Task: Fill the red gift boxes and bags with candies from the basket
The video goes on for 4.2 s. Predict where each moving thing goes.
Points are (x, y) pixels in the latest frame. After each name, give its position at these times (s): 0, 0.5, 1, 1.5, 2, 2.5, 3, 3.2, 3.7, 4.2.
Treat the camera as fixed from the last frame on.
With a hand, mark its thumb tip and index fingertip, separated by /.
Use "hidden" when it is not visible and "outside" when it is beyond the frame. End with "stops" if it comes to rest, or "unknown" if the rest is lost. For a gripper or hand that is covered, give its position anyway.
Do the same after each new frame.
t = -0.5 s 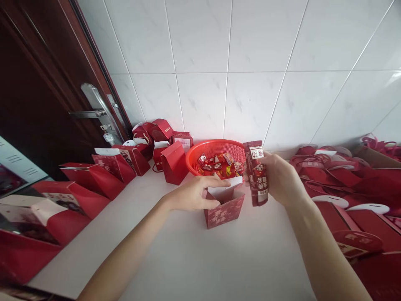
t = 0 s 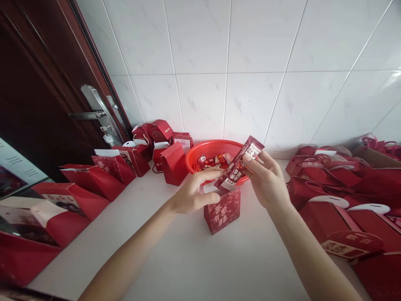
long red candy packet: (239, 166) (229, 177) (221, 173) (220, 175) (218, 179) (216, 179) (216, 179) (216, 181) (217, 175) (226, 187)
left hand: (227, 195)/(240, 178) (210, 166)/(219, 160) (210, 163)/(207, 147) (208, 161)/(207, 147) (209, 161)/(207, 150) (206, 158)/(206, 148) (207, 161)/(205, 153) (211, 164)/(209, 158) (208, 166)/(209, 152) (219, 175)/(220, 162)
right hand: (243, 154)/(241, 149) (248, 154)/(238, 160) (230, 180)/(228, 171) (233, 190)/(230, 189) (231, 200)/(228, 200) (227, 206)/(223, 200) (225, 201)/(223, 197) (224, 200)/(222, 196) (223, 195)/(221, 192) (227, 184)/(222, 175)

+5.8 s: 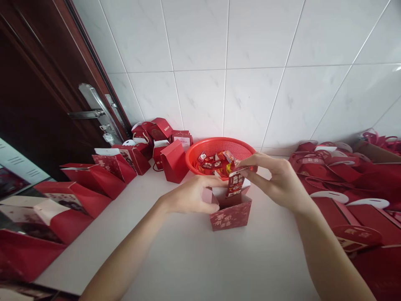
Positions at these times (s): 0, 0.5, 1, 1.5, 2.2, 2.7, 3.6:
long red candy packet: (235, 186) (230, 198) (228, 198) (233, 196) (232, 200) (235, 197) (241, 189)
red floral gift box with Chinese characters: (229, 211) (230, 214) (229, 215) (229, 214) (230, 215) (229, 214) (230, 196)
left hand: (217, 206)/(238, 187) (220, 208)/(231, 199) (218, 205)/(228, 199) (218, 206)/(238, 184) (220, 206)/(238, 188) (220, 207)/(237, 184) (217, 207)/(236, 191)
right hand: (241, 171)/(234, 171) (234, 187)/(223, 196) (231, 192)/(216, 194) (234, 195)/(231, 201) (237, 191)/(229, 201) unknown

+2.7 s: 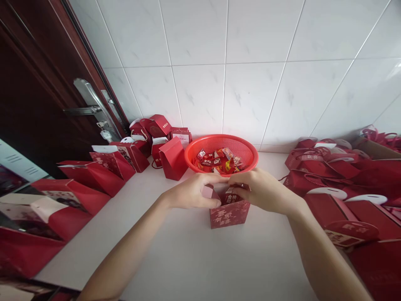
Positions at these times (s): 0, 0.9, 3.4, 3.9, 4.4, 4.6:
long red candy packet: (234, 194) (240, 185) (214, 187) (214, 186) (216, 187) (211, 189)
red floral gift box with Chinese characters: (229, 211) (229, 193) (216, 196) stops
left hand: (219, 203)/(237, 181) (216, 203)/(236, 187) (207, 193)/(228, 174) (207, 194)/(226, 175) (207, 194)/(224, 182) (207, 194)/(225, 178)

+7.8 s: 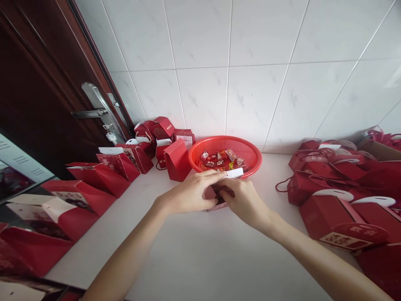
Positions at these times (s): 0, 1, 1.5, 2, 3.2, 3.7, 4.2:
red floral gift box with Chinese characters: (219, 195) (221, 195) (222, 195) (224, 192) (223, 194) (226, 204) (226, 203)
left hand: (222, 202)/(234, 175) (227, 202)/(236, 181) (225, 202)/(240, 176) (225, 200)/(239, 175) (212, 182)/(222, 170) (218, 182)/(224, 172) (219, 184)/(224, 180)
right hand: (227, 193)/(213, 192) (231, 192)/(221, 195) (233, 197)/(227, 206) unknown

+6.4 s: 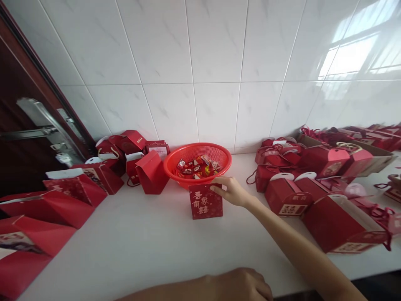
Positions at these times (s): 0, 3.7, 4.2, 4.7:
right hand: (211, 186)/(208, 190) (206, 227)/(204, 233) unknown

